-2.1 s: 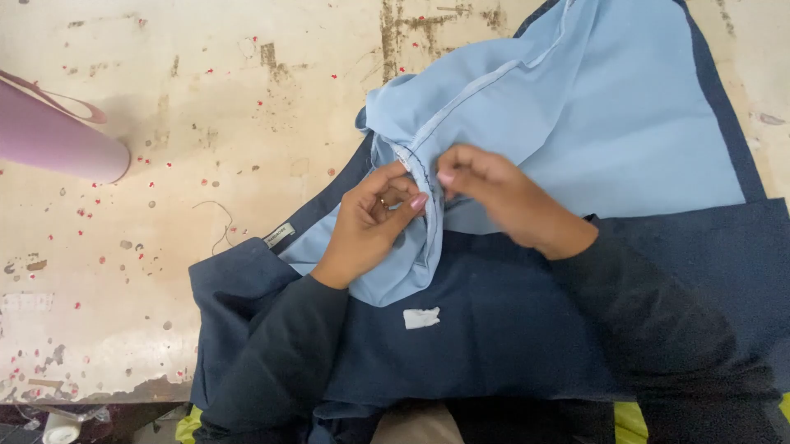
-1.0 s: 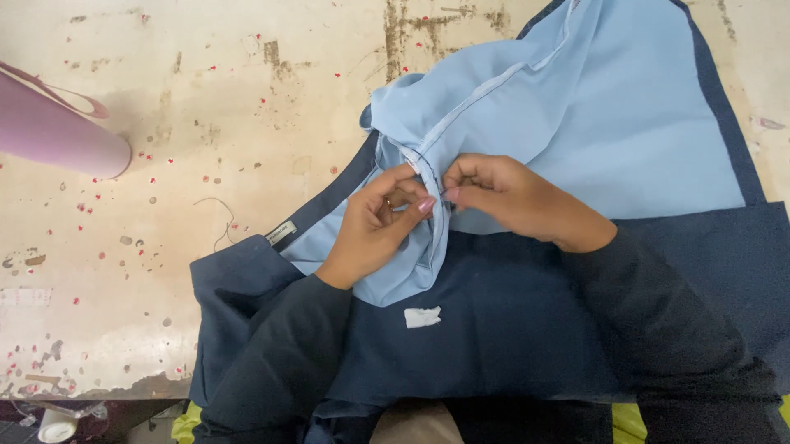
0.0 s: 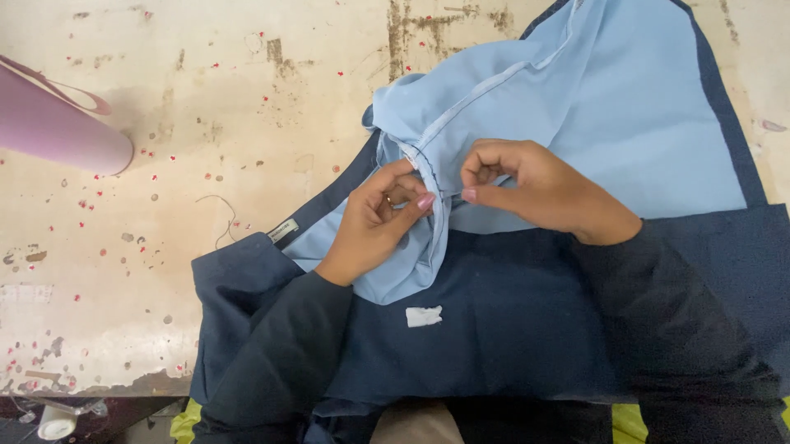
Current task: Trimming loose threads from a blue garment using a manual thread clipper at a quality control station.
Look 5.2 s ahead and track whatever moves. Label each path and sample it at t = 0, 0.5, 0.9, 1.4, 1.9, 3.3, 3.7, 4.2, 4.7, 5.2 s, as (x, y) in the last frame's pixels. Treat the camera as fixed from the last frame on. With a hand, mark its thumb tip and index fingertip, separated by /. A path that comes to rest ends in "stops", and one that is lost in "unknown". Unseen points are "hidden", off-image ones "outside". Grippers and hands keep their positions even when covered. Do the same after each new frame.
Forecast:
navy garment with light blue lining: (496, 241) (517, 235) (531, 235) (517, 242) stops
green thread clipper: hidden outside outside (491, 199) (481, 197) (491, 192) (492, 192) (506, 187) (490, 197) (489, 195)
left hand: (424, 201)/(422, 164) (422, 202)/(418, 165) (435, 200)/(426, 171) (437, 201)/(430, 166) (440, 200)/(434, 166) (444, 198)/(443, 197) stops

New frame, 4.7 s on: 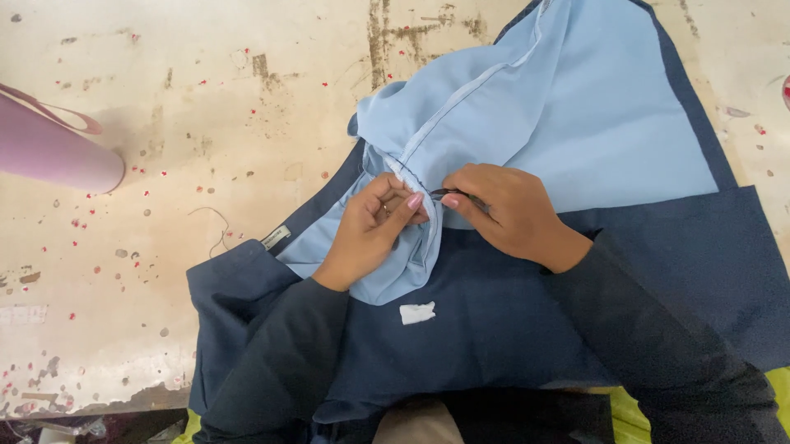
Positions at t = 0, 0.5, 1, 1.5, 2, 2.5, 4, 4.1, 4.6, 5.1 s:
green thread clipper: (462, 196) (460, 195) (471, 188) (479, 186) (463, 207) (469, 205) (492, 179) (483, 192) (462, 185) (463, 187)
left hand: (413, 197)/(418, 198) (415, 198)/(418, 199) (417, 200)/(421, 200) (415, 201)/(420, 200) (411, 191)/(416, 194) (417, 195)/(416, 194) (424, 196)/(433, 192) (422, 199)/(427, 195) stops
right hand: (446, 191)/(444, 197) (445, 187)/(442, 197) (442, 182)/(437, 184) (443, 183)/(442, 185) (436, 210)/(435, 207) (432, 209)/(437, 204) (456, 181)/(450, 185) (449, 188)/(441, 189) (456, 193)/(449, 178) (451, 197)/(445, 185)

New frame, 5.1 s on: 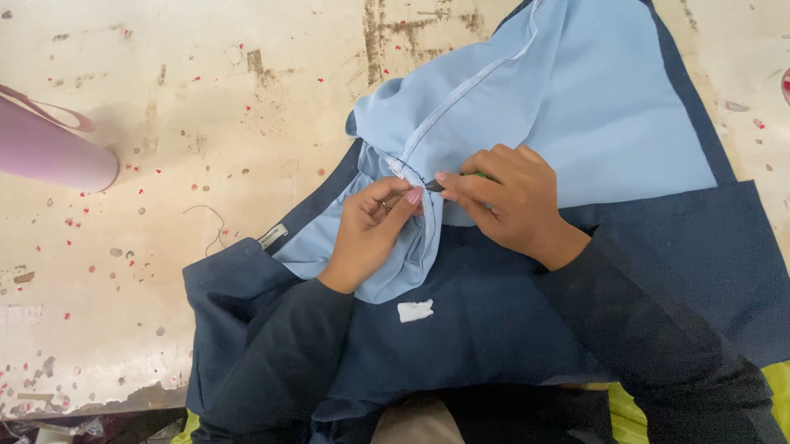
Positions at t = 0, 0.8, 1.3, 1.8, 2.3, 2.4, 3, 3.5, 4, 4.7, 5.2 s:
green thread clipper: (459, 181) (455, 184) (471, 196) (475, 187) (478, 187) (481, 171) (478, 169) (457, 184) (480, 182) (479, 193) (492, 232)
left hand: (417, 193)/(420, 191) (419, 195)/(424, 193) (428, 203)/(429, 201) (410, 187)/(427, 195) (422, 198)/(432, 202) (421, 196)/(432, 202) (415, 194)/(430, 209) (413, 193)/(431, 207) (417, 195)/(433, 210) (416, 192)/(431, 211) (405, 183)/(420, 201)
right hand: (447, 191)/(441, 180) (450, 188)/(447, 188) (444, 185)/(438, 183) (438, 186)/(433, 181) (444, 177)/(443, 184) (450, 174)/(447, 180) (462, 174)/(447, 146) (447, 186)/(435, 178) (445, 192)/(434, 170) (441, 196)/(441, 193) (445, 240)/(454, 249)

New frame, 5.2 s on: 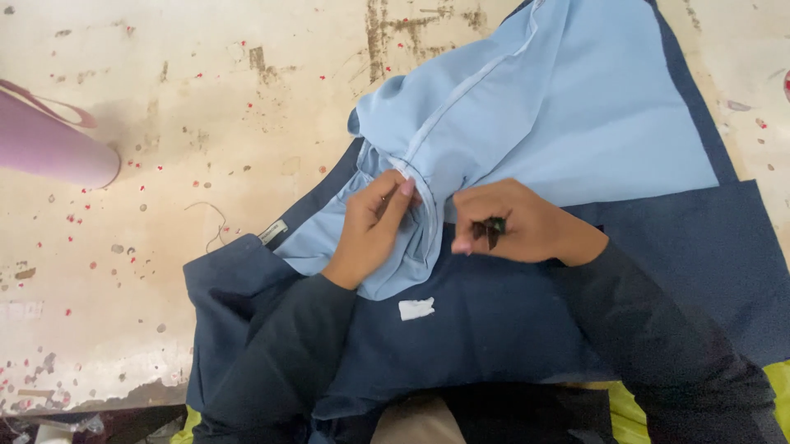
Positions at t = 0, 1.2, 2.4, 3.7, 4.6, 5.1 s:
navy garment with light blue lining: (484, 231) (483, 229) (482, 229) (481, 228) (501, 223) (507, 223)
green thread clipper: (491, 228) (481, 170) (453, 179) (498, 171) outside outside
left hand: (404, 179)/(420, 198) (434, 206)/(429, 201) (410, 185)/(424, 207) (411, 186)/(416, 175) (361, 172)/(357, 156) (246, 149)/(250, 136)
right hand: (444, 236)/(453, 245) (444, 170)/(439, 159) (448, 183)/(437, 173) (466, 185)/(478, 166) (599, 100)/(579, 80) (612, 110)/(604, 100)

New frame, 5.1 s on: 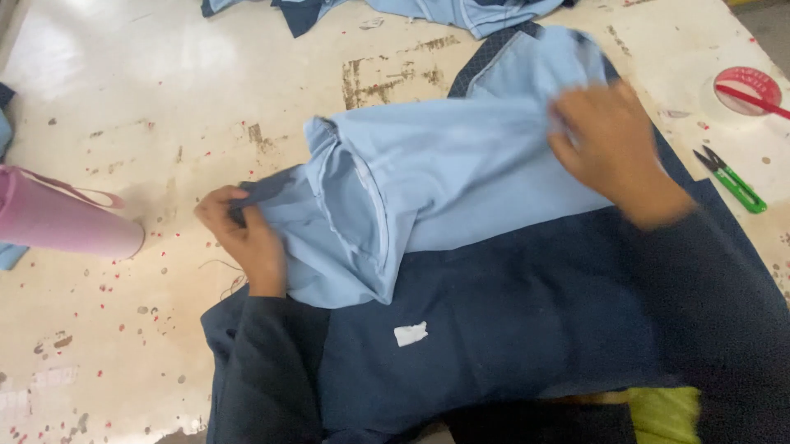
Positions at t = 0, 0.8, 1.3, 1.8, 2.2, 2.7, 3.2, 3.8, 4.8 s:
navy garment with light blue lining: (475, 244) (477, 257) (479, 272) (468, 230) (470, 240) (461, 247) (457, 243) (421, 251) (421, 255)
left hand: (246, 209)/(248, 198) (224, 206)/(222, 199) (240, 268)/(240, 263) (183, 259)/(199, 261) (252, 221)/(258, 214) (320, 265)/(316, 237) (338, 335)/(314, 312) (321, 341)/(279, 317) (325, 338)/(274, 316)
right hand: (555, 135)/(546, 128) (524, 111)/(503, 117) (709, 253)/(671, 220) (672, 160)/(652, 123) (602, 188)/(587, 168) (596, 214)/(595, 175) (595, 201)/(594, 165) (271, 298)/(244, 286) (296, 331)/(273, 309)

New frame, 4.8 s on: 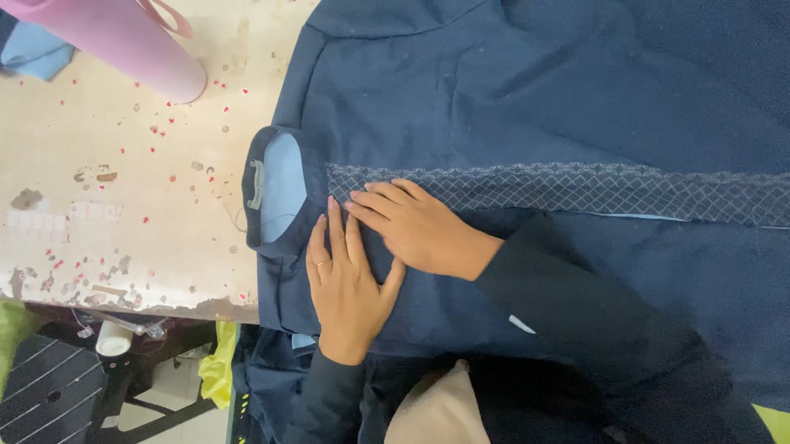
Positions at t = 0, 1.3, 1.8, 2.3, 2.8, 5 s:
navy garment with light blue lining: (549, 194) (605, 247) (591, 241) (593, 237) (580, 239) (557, 235)
left hand: (404, 253)/(353, 214) (401, 229)/(361, 241) (389, 231)/(350, 229) (387, 228)/(349, 224) (396, 233)/(357, 231) (571, 327)/(555, 261)
right hand: (374, 236)/(354, 206) outside outside outside outside unknown

